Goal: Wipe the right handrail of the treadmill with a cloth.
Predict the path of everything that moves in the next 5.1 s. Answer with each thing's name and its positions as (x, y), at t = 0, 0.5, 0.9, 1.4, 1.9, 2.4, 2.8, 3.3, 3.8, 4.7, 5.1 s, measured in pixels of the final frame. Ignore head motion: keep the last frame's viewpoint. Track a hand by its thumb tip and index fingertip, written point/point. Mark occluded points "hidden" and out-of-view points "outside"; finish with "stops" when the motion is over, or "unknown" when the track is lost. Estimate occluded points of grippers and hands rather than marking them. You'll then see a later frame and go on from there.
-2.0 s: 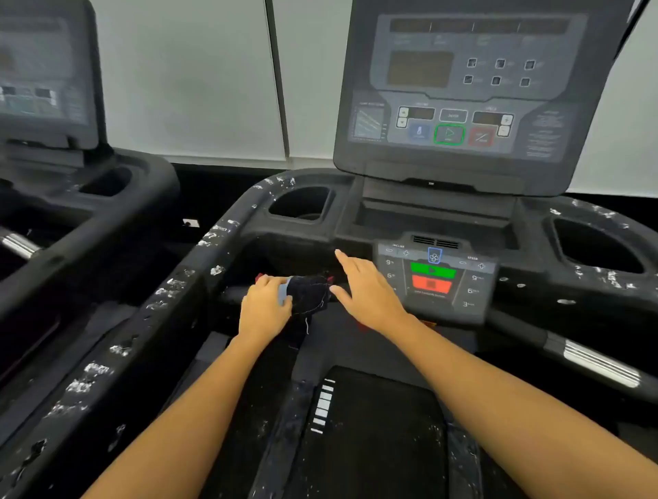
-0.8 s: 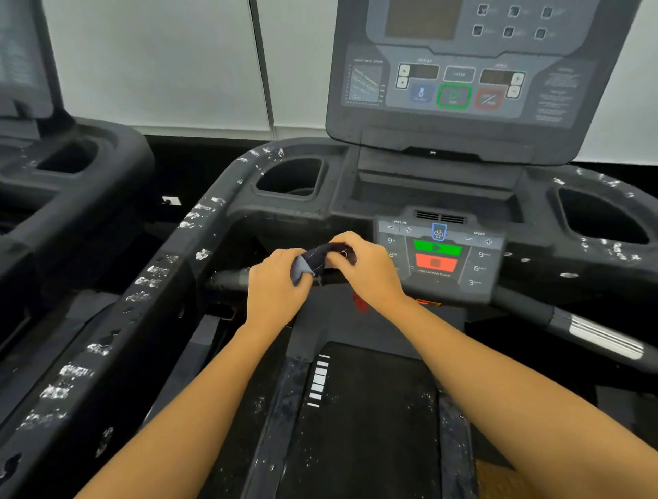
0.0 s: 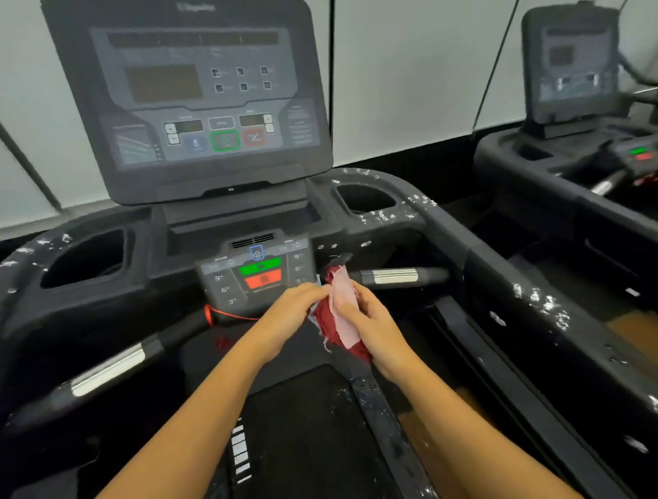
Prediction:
red, pink and navy patchwork cloth: (339, 312) (447, 343) (568, 383) outside outside outside outside outside outside outside outside
left hand: (333, 286)/(340, 301) (448, 311)/(432, 294) (579, 338)/(579, 335) outside outside (627, 403)/(649, 363) (627, 402)/(649, 360) (628, 403)/(650, 363) (631, 402)/(653, 361) (629, 402)/(653, 362) (618, 405)/(642, 366)
right hand: (332, 299)/(336, 281) (439, 329)/(446, 317) (601, 359)/(576, 355) outside outside outside outside outside outside outside outside

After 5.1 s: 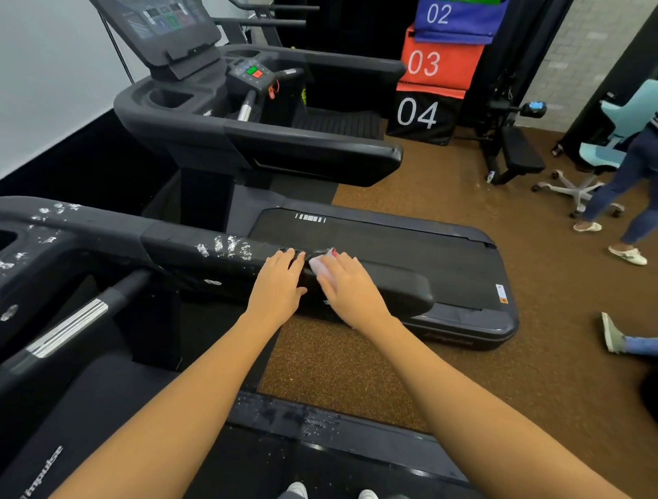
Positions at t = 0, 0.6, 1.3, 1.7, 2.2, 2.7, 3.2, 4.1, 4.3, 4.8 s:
red, pink and navy patchwork cloth: (323, 264) (368, 266) (354, 271) (314, 259) (324, 259) (303, 265) (301, 265) (312, 278) (308, 257) (318, 286)
left hand: (305, 288)/(301, 250) (308, 282)/(302, 246) (347, 261)/(337, 242) (315, 267)/(322, 240) (324, 278)/(327, 250) (323, 266)/(319, 250) (325, 275)/(321, 256) (332, 304)/(336, 264) (330, 253)/(326, 238) (337, 311)/(346, 279)
right hand: (325, 275)/(319, 265) (371, 254)/(364, 268) (347, 239)/(336, 244) (352, 231)/(318, 244) (353, 248)/(353, 269) (344, 253)/(350, 275) (346, 255)/(348, 266) (349, 249)/(347, 275) (349, 248)/(353, 277) (349, 247)/(353, 275)

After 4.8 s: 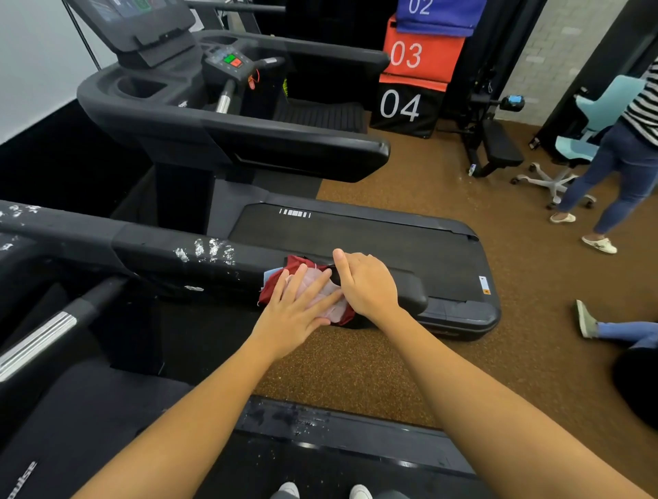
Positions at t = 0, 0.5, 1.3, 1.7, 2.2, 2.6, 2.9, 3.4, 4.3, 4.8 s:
red, pink and navy patchwork cloth: (307, 290) (306, 288) (311, 293) (296, 291) (280, 252) (292, 251) (291, 251) (233, 251) (235, 250) (227, 249)
left hand: (328, 316)/(337, 282) (330, 318)/(333, 270) (322, 318)/(337, 278) (304, 316)/(327, 281) (296, 265)/(264, 220) (276, 267)/(268, 216) (179, 253)/(171, 231) (154, 241)/(153, 224) (156, 236)/(165, 234) (159, 237)/(166, 231)
right hand: (340, 249)/(345, 278) (338, 247)/(340, 277) (340, 249)/(340, 277) (340, 247)/(341, 283) (310, 245)/(302, 236) (279, 228)/(276, 224) (282, 254)/(293, 250) (218, 248)/(225, 249) (219, 239)/(232, 247) (210, 237)/(224, 248)

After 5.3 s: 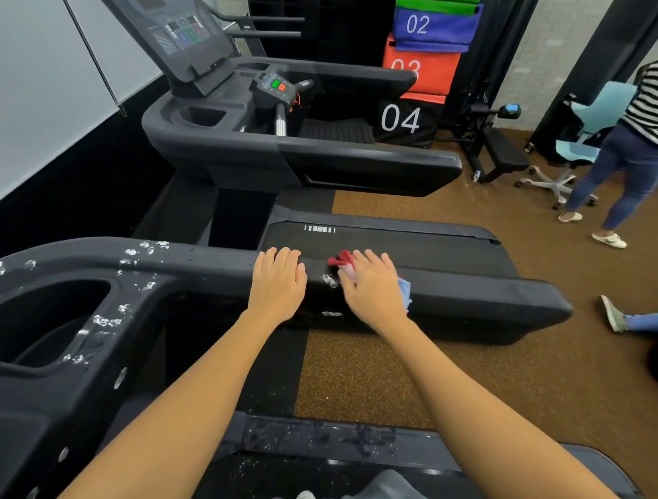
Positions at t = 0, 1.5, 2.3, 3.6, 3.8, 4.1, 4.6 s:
red, pink and navy patchwork cloth: (358, 276) (406, 299) (434, 296) (330, 322) (347, 321) (308, 315) (408, 338)
left hand: (297, 266)/(294, 259) (299, 267)/(295, 260) (306, 263)/(301, 246) (329, 314)/(321, 310) (344, 308)/(340, 309) (309, 306)/(305, 307) (400, 320)/(383, 311)
right hand: (343, 266)/(344, 261) (391, 311)/(414, 279) (427, 285)/(422, 285) (324, 261)/(324, 258) stops

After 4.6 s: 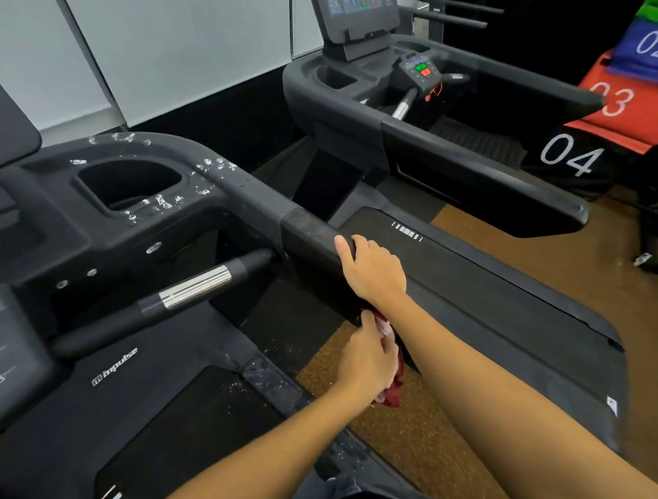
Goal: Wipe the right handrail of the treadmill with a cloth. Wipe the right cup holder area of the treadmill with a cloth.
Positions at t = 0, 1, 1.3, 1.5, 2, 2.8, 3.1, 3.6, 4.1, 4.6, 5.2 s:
red, pink and navy patchwork cloth: (387, 355) (269, 251) (302, 281) (297, 266) (291, 215) (268, 207) (298, 230) (262, 199) (270, 209) (252, 192) (228, 181)
left hand: (387, 333)/(377, 316) (269, 230)/(261, 228) (298, 267)/(299, 266) (294, 248)/(291, 239) (319, 207)/(319, 214) (278, 192)/(283, 199) (317, 223)/(321, 217) (282, 178)/(275, 192) (258, 183)/(272, 193) (111, 204)/(108, 190) (93, 201)/(91, 193)
right hand: (340, 240)/(355, 236) (340, 238)/(354, 234) (338, 239)/(353, 236) (339, 237)/(352, 236) (346, 231)/(348, 237) (349, 229)/(345, 250) (348, 228)/(344, 239) (354, 214)/(347, 225) (261, 175)/(254, 188) (226, 183)/(242, 165) (206, 177)/(210, 157)

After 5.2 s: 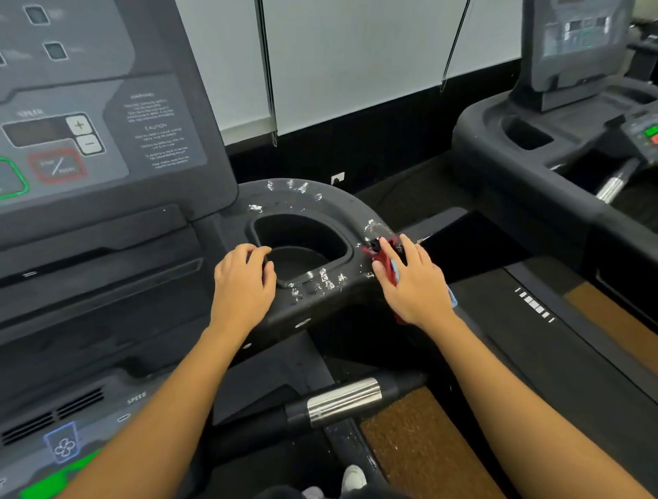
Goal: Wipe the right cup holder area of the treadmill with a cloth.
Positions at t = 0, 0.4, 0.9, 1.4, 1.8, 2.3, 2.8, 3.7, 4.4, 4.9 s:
red, pink and navy patchwork cloth: (399, 271) (391, 250) (385, 235) (387, 270) (372, 253) (370, 249) (375, 286) (389, 286) (319, 288) (344, 283)
left hand: (265, 265)/(264, 253) (264, 264)/(264, 256) (266, 267)/(266, 259) (267, 268)/(266, 258) (266, 268)/(264, 258) (267, 268)/(265, 258) (267, 268)/(264, 256) (264, 267)/(263, 256) (261, 257)/(259, 242) (258, 249)/(256, 236)
right hand: (378, 263)/(385, 235) (373, 239)/(384, 216) (373, 214)/(384, 214) (364, 263)/(366, 239) (349, 241)/(356, 217) (345, 240)/(352, 217) (343, 274)/(360, 255) (359, 279)/(371, 261) (295, 281)/(299, 258) (327, 284)/(337, 258)

